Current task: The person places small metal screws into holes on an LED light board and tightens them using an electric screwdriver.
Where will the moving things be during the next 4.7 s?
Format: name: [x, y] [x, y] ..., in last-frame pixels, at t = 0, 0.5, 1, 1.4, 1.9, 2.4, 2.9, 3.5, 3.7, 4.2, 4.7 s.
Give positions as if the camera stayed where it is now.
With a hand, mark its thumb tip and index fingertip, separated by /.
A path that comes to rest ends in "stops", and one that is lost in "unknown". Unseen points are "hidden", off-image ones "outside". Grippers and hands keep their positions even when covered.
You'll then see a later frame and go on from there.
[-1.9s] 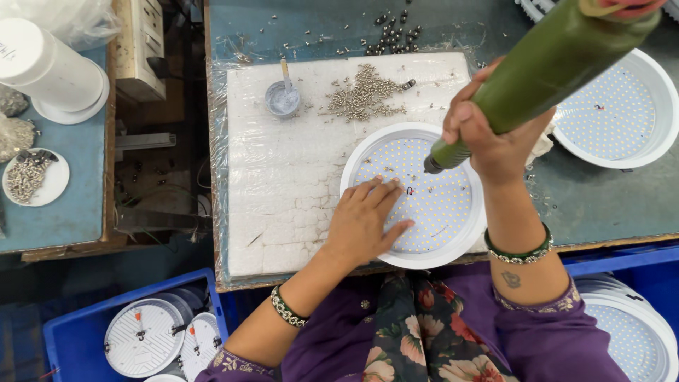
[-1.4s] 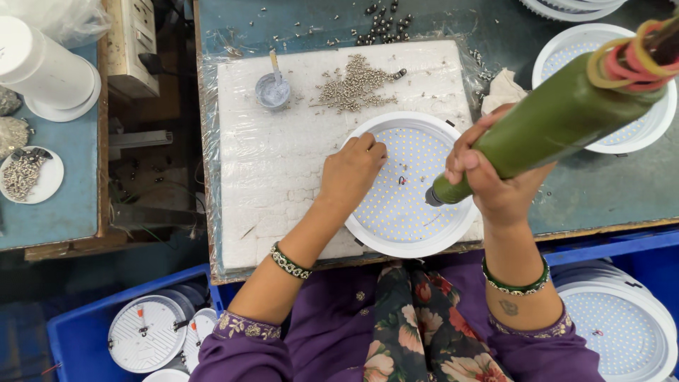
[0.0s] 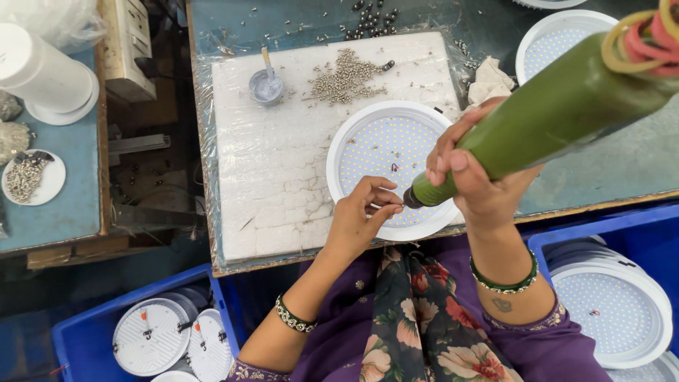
green electric screwdriver: [546, 119] [548, 127] [519, 133] [481, 139] [469, 124] [468, 136] [477, 120] [512, 128] [527, 113] [489, 101] [489, 98]
small metal screw: [375, 147] [375, 147] [375, 147] [375, 147] [375, 147] [375, 147] [375, 147] [365, 151] [362, 153] [357, 182] [369, 196]
left hand: [397, 206]/[389, 186] [393, 204]/[385, 183] [396, 191]/[387, 164] [391, 189]/[390, 161] [400, 240]/[389, 203] [387, 239]/[398, 215] [394, 248]/[398, 217] [366, 147]/[366, 140] [359, 160]/[358, 153] [354, 190]/[357, 178] [368, 199]/[353, 167]
right hand: [453, 153]/[473, 122] [457, 158]/[481, 130] [431, 151]/[458, 126] [412, 148]/[440, 125] [407, 146]/[429, 118] [402, 159]/[429, 123] [411, 144]/[437, 115] [440, 147]/[461, 126] [444, 140]/[465, 119] [409, 141]/[429, 110] [410, 137]/[432, 107]

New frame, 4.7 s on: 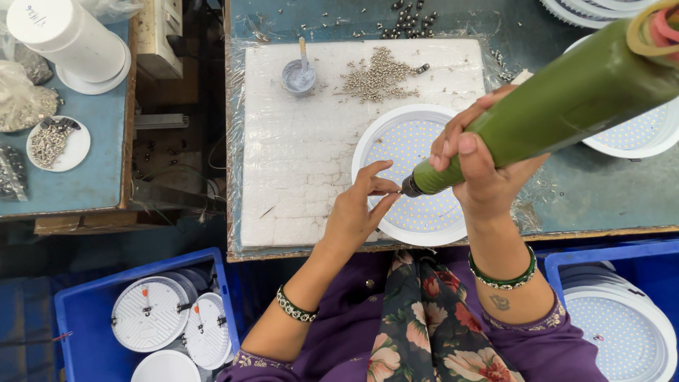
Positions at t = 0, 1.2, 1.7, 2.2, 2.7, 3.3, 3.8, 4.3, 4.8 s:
green electric screwdriver: [552, 104] [507, 97] [466, 105] [447, 105] [429, 96] [423, 95] [419, 95] [406, 102] [549, 79]
small metal screw: [401, 192] [379, 170] [373, 171] hidden hidden hidden hidden hidden hidden
left hand: [396, 197]/[386, 162] [378, 172]/[363, 137] [372, 174]/[367, 138] [369, 178]/[371, 147] [377, 200]/[367, 167] [382, 228]/[390, 204] [382, 223]/[389, 203] [384, 228]/[390, 205] [379, 164]/[378, 153]
right hand: [464, 135]/[487, 107] [428, 116]/[451, 94] [402, 119]/[422, 98] [386, 122]/[405, 97] [377, 120]/[392, 95] [373, 121]/[385, 97] [370, 125]/[381, 103] [364, 128]/[375, 103] [480, 105]/[500, 74]

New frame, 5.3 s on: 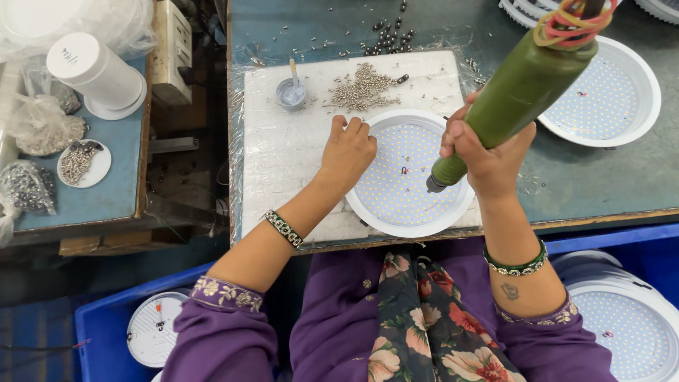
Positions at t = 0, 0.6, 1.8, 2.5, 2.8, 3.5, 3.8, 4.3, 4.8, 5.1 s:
green electric screwdriver: [511, 98] [512, 97] [514, 84] [480, 91] [459, 105] [443, 99] [433, 100] [472, 83] [510, 69] [525, 56]
small metal screw: hidden [385, 154] [401, 168] [389, 169] hidden hidden hidden hidden hidden hidden
left hand: [362, 146]/[362, 146] [380, 160]/[381, 156] [392, 168]/[400, 167] [384, 170]/[379, 150] [379, 174]/[379, 149] [374, 172]/[379, 149] [373, 171]/[378, 147] [364, 155]/[368, 146] [371, 148]/[370, 145] [403, 168]/[397, 161]
right hand: [455, 121]/[469, 102] [455, 122]/[470, 101] [445, 99]/[470, 81] [417, 107]/[437, 89] [406, 117]/[423, 102] [391, 116]/[409, 97] [385, 121]/[400, 101] [417, 109]/[431, 88] [449, 92]/[463, 74] [456, 74]/[474, 60]

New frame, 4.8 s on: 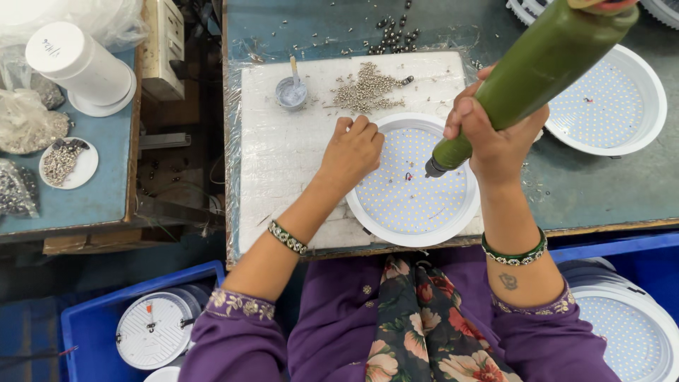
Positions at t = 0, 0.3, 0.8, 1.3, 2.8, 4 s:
green electric screwdriver: [533, 76] [552, 65] [551, 64] [536, 54] [484, 39] [516, 27]
small metal screw: hidden [413, 165] [415, 163] [417, 139] hidden hidden
left hand: [376, 148]/[375, 145] [410, 170]/[404, 163] [413, 165]/[400, 143] [414, 141]/[406, 112] [397, 137]/[389, 125] [401, 134]/[394, 125]
right hand: [467, 98]/[482, 79] [477, 80]/[496, 65] [475, 86]/[498, 66] [463, 67]/[484, 51] [427, 62]/[444, 46] [452, 52]/[479, 28]

